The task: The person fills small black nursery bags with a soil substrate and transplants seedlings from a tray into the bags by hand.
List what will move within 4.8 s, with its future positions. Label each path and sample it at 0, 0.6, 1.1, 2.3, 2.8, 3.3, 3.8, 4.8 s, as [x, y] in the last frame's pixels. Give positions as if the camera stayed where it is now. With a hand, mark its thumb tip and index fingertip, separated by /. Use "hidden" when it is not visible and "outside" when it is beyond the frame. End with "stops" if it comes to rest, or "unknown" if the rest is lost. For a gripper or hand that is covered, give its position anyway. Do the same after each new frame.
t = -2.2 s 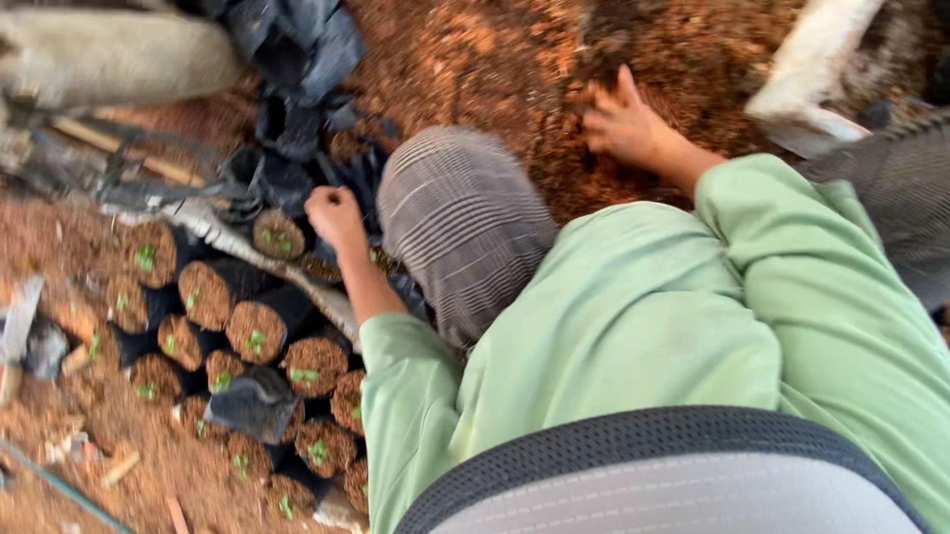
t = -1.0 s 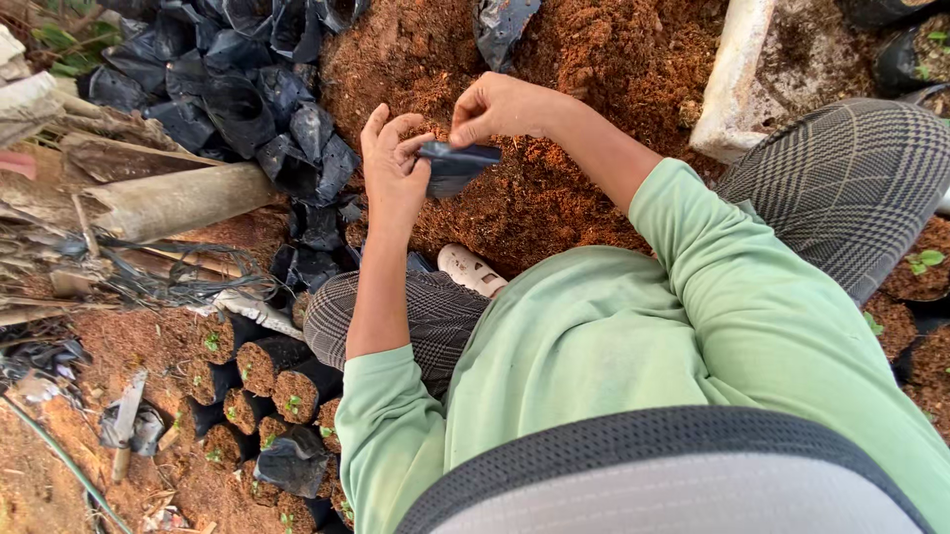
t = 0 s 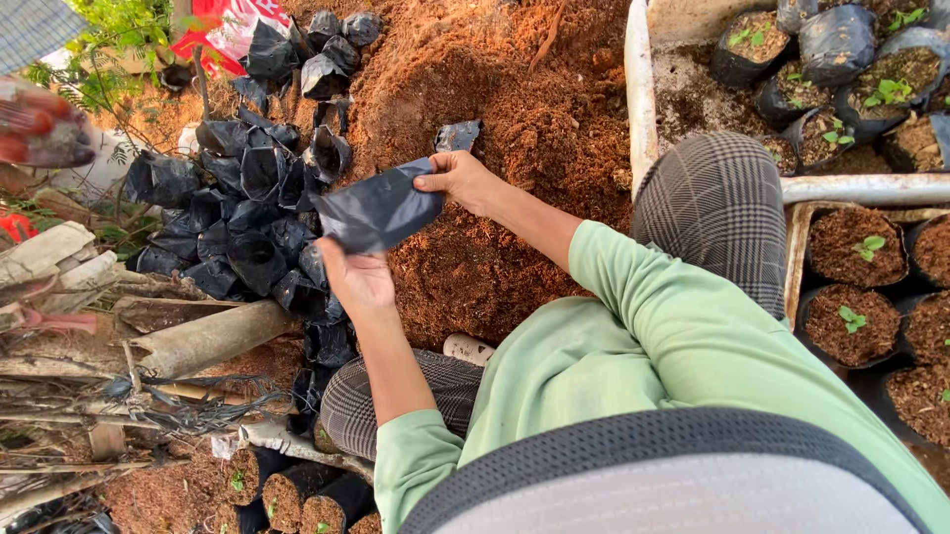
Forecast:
black nursery bag: [378, 208] [451, 261] [482, 218] [503, 266] [493, 277] [491, 251] [495, 254] [518, 249]
left hand: [324, 240]/[337, 219] [437, 229]/[434, 220] [466, 258]/[468, 255] [473, 279]/[476, 275] [479, 300]/[489, 295] [494, 272]/[493, 266] [494, 268]/[489, 261] [485, 259]/[493, 229]
right hand: [416, 182]/[415, 177] [431, 219]/[415, 215] [467, 147]/[476, 149] [501, 269]/[515, 264] [459, 248]/[431, 239] [518, 215]/[514, 193] [507, 245]/[511, 245] [541, 182]/[542, 168]

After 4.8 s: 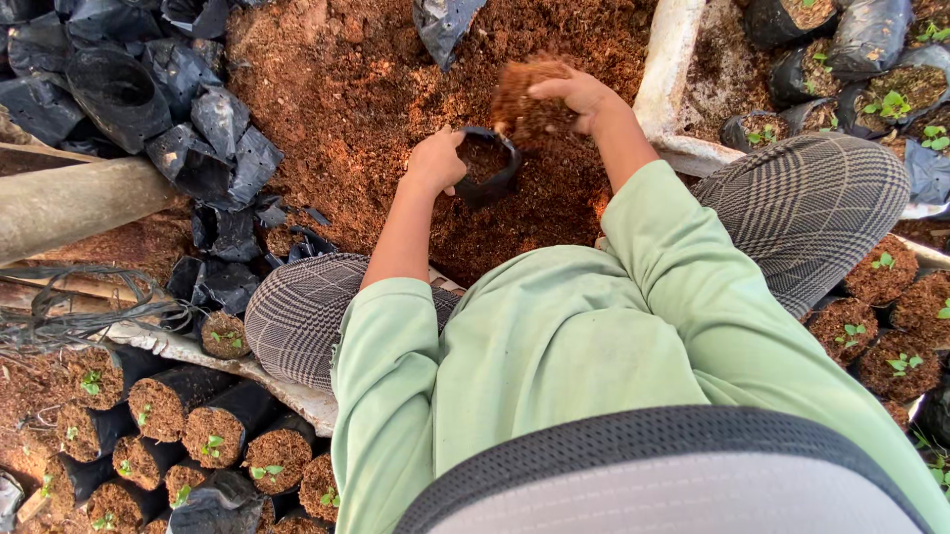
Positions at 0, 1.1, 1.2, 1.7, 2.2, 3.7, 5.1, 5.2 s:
black nursery bag: [484, 165] [483, 148] [483, 150] [473, 160] [482, 157] [479, 158] [465, 171] [465, 171]
small wood chip: hidden hidden hidden hidden [458, 103] [412, 153] stops
left hand: [445, 168]/[458, 135] [458, 170]/[464, 161] [465, 161]/[468, 160] [445, 171]/[447, 138] [448, 173]/[453, 127] [445, 165]/[456, 117] [323, 338]/[330, 338] [317, 340]/[324, 340]
right hand: [531, 92]/[530, 77] [504, 105]/[514, 101] [530, 85]/[542, 82] [523, 189]/[523, 186] [478, 113]/[470, 99] [480, 143]/[472, 134] [483, 137]/[478, 121] [475, 149]/[467, 125]

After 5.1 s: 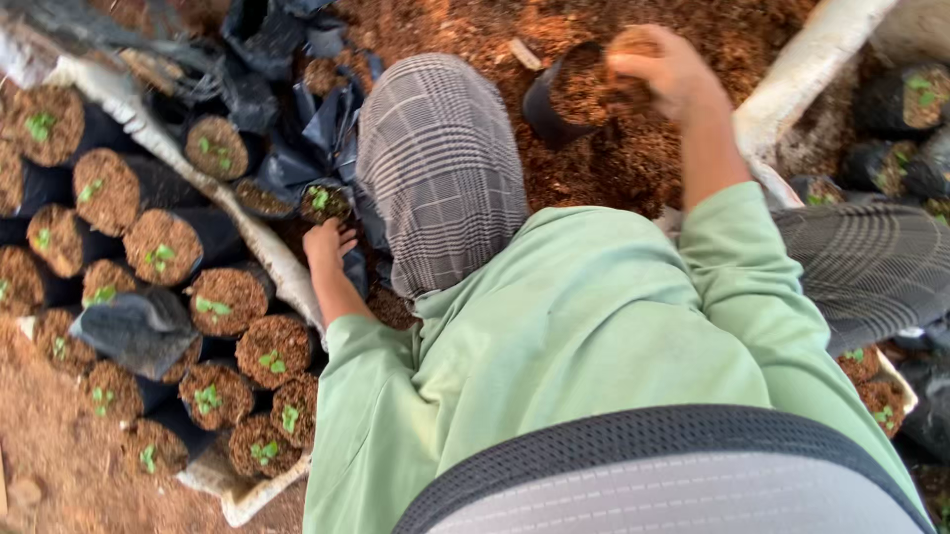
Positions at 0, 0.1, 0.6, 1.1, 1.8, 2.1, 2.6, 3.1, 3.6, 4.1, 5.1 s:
seedling with root ball: [322, 202] [322, 202] [187, 85] outside outside outside outside outside outside outside hidden
worn small black seedling bag: [325, 209] [325, 209] [227, 100] outside outside [560, 2] [569, 24] outside outside outside hidden
left hand: [335, 213]/[341, 217] [330, 213]/[335, 217] [261, 119]/[263, 107] outside outside [590, 16]/outside outside [598, 6]/[602, 8] outside outside outside
right hand: [615, 64]/[615, 45] [598, 75]/[600, 45] [610, 55]/[609, 45] [579, 1]/outside [657, 5]/outside [641, 11]/outside [609, 33]/outside outside [673, 3]/outside [652, 22]/[672, 13] [593, 35]/[594, 38]

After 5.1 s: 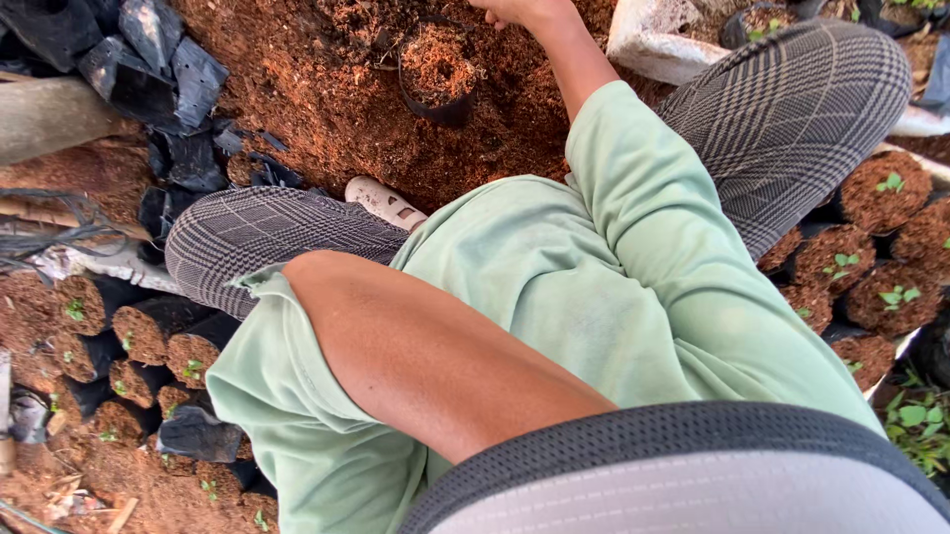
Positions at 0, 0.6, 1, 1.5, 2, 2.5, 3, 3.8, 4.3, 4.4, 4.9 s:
seedling with root ball: hidden hidden outside outside [468, 58] [477, 58] [473, 68] [475, 61] stops
left hand: [928, 485]/outside [725, 314]/[745, 282] [456, 69]/[451, 52] [483, 113]/[464, 74] [464, 76]/[441, 42] [467, 80]/[458, 62] [464, 80]/[459, 71] [472, 83]/[463, 50] [467, 63]/[463, 40] [467, 59]/[460, 35] [458, 84]/[457, 49]
right hand: [474, 6]/[482, 5] outside/[522, 5] outside [489, 44]/[495, 31] [480, 85]/[457, 35] [501, 33]/[493, 28] [540, 88]/[533, 62] [488, 45]/[469, 32] [489, 84]/[468, 67] [479, 77]/[465, 73] [499, 41]/[490, 40]

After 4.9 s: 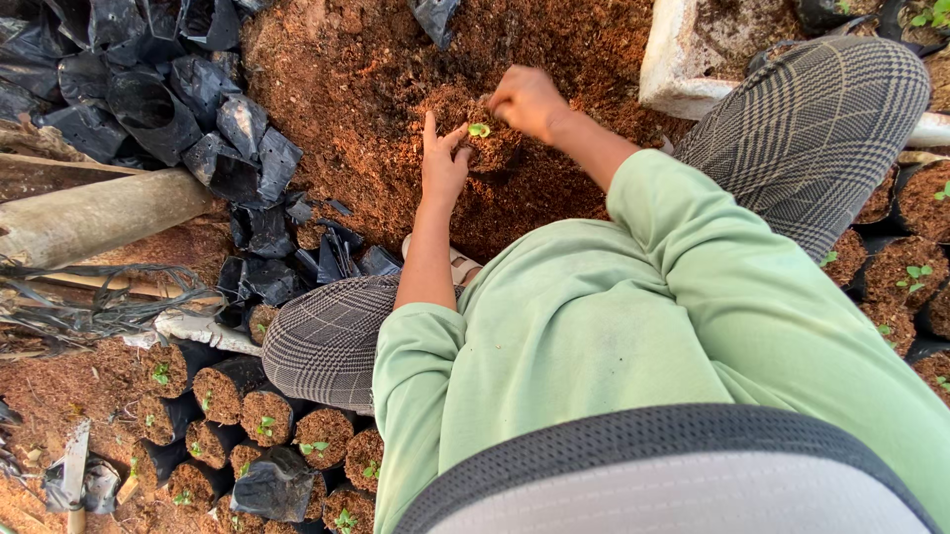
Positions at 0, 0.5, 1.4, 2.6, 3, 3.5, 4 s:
black nursery bag: [487, 145] [487, 145] [487, 145] [488, 157] [493, 144] [750, 325] outside
seedling with root ball: [479, 132] [479, 132] [479, 132] [484, 152] [489, 132] [753, 308] outside
left hand: [469, 153]/[466, 123] [464, 159]/[470, 121] [460, 151]/[463, 120] [456, 161]/[450, 172] [452, 146]/[448, 159] [552, 70]/[562, 56] [617, 115]/[622, 111]
right hand: [502, 113]/[494, 113] [524, 114]/[524, 94] [494, 117]/[495, 112] [513, 124]/[517, 124] [516, 114]/[525, 124] unknown

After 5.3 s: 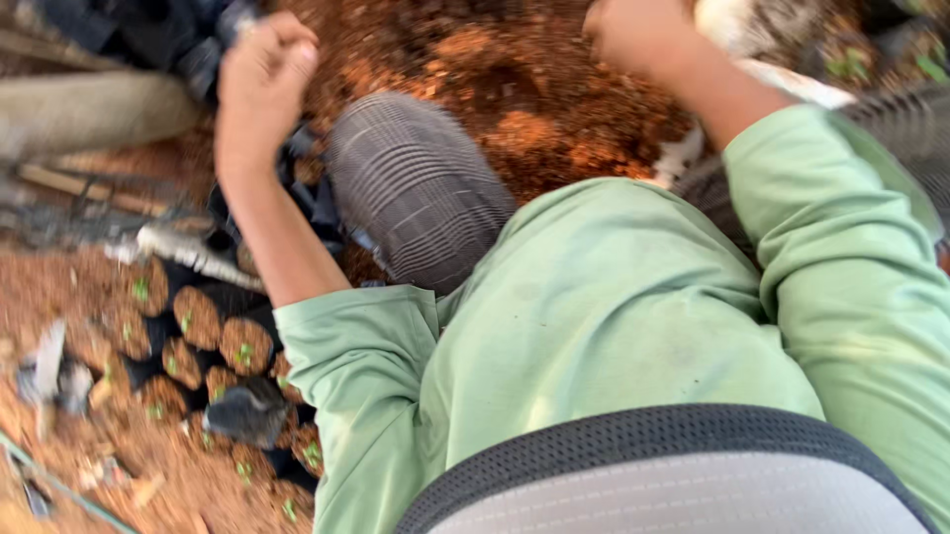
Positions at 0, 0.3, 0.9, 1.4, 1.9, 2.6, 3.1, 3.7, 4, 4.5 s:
black nursery bag: hidden hidden hidden hidden outside outside [460, 31] [496, 69] [503, 60] [503, 54]
left hand: [311, 55]/[310, 50] [336, 203]/[329, 199] [323, 143]/[317, 146] [298, 104]/[293, 113] outside [406, 25]/[423, 27] [433, 56]/[425, 52] [494, 76]/[490, 62] [493, 74]/[492, 55] [484, 91]/[489, 79]
right hand: [581, 85]/[580, 68] [564, 155]/[547, 153] outside [517, 28]/[506, 8] outside outside [542, 10]/outside [492, 26]/[489, 23] [502, 70]/[504, 71] outside

